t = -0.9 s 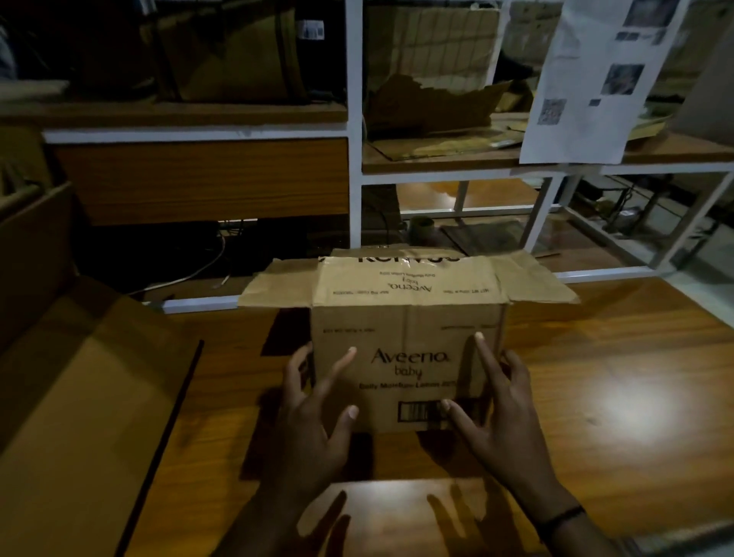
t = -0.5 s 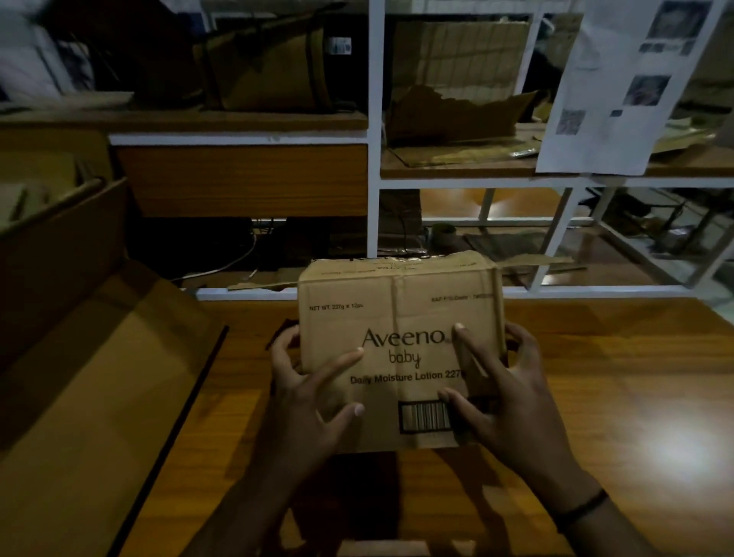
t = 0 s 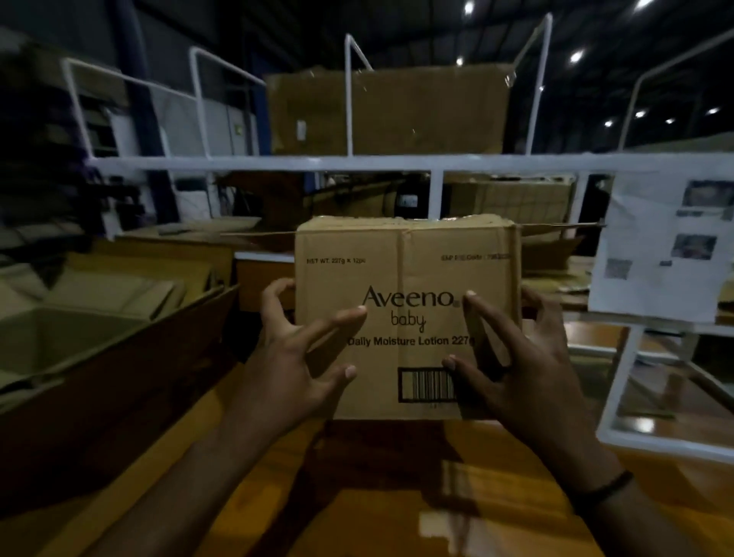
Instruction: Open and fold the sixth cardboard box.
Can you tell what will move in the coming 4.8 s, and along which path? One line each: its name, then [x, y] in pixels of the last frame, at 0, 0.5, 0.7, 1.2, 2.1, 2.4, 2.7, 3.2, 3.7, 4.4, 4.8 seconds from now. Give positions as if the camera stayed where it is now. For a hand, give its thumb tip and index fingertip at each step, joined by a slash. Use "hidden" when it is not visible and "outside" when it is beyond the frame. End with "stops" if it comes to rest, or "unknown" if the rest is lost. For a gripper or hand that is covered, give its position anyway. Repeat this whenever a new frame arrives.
small brown Aveeno baby cardboard box: [407, 318] [318, 187] [235, 180] outside outside outside outside outside outside outside outside
left hand: [352, 372]/[359, 313] [248, 245]/[252, 169] [161, 233]/[159, 155] outside outside outside outside outside outside outside outside
right hand: [454, 365]/[473, 294] [363, 244]/[396, 165] [283, 233]/[320, 154] [58, 240]/[88, 171] [36, 302]/[32, 229] [4, 308]/outside outside [3, 347]/[46, 310] [26, 340]/[57, 305] [4, 229]/[18, 247] [37, 290]/[68, 287]

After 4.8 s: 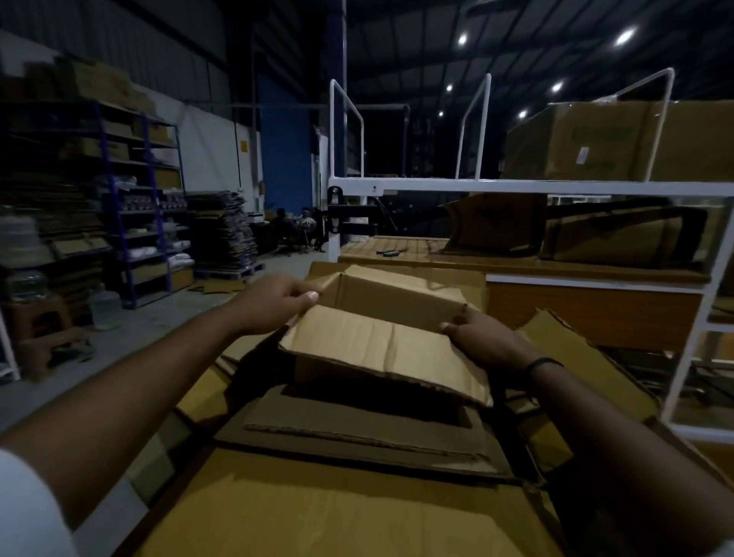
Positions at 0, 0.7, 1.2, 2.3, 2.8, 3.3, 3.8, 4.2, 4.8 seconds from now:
small brown Aveeno baby cardboard box: [384, 342] [376, 372] [380, 376] [379, 376] [372, 376] [369, 373] [366, 376] [372, 377] [391, 379]
left hand: [316, 293]/[321, 292] [305, 368]/[308, 365] [360, 383]/[342, 385] [341, 374]/[325, 359] [341, 373]/[328, 362] [342, 373]/[327, 361] [339, 374]/[325, 366] [336, 380]/[314, 367] [359, 380]/[338, 371]
right hand: [438, 320]/[441, 315] [410, 376]/[425, 381] [371, 384]/[386, 403] [412, 378]/[427, 376] [397, 356]/[420, 323] [383, 363]/[404, 330] [383, 341]/[405, 353] [415, 393]/[427, 383] [440, 394]/[444, 384]

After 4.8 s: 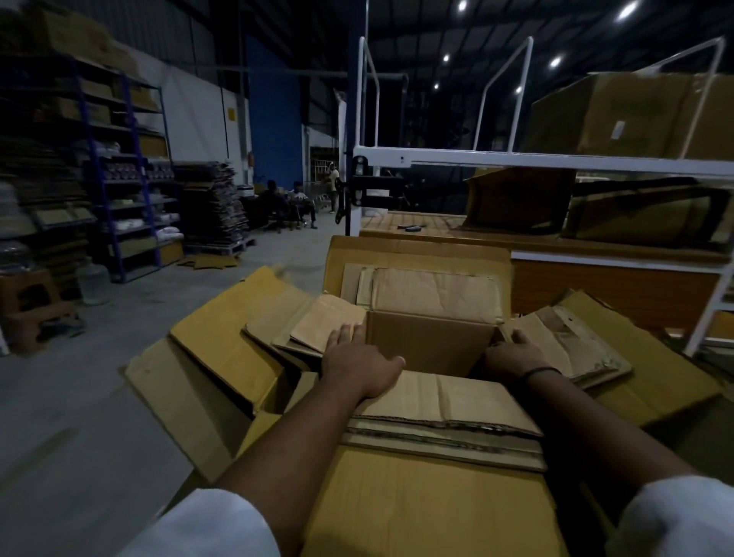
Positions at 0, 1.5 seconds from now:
small brown Aveeno baby cardboard box: [427, 354] [475, 369]
right hand: [474, 368]/[476, 359] [511, 372]/[526, 392]

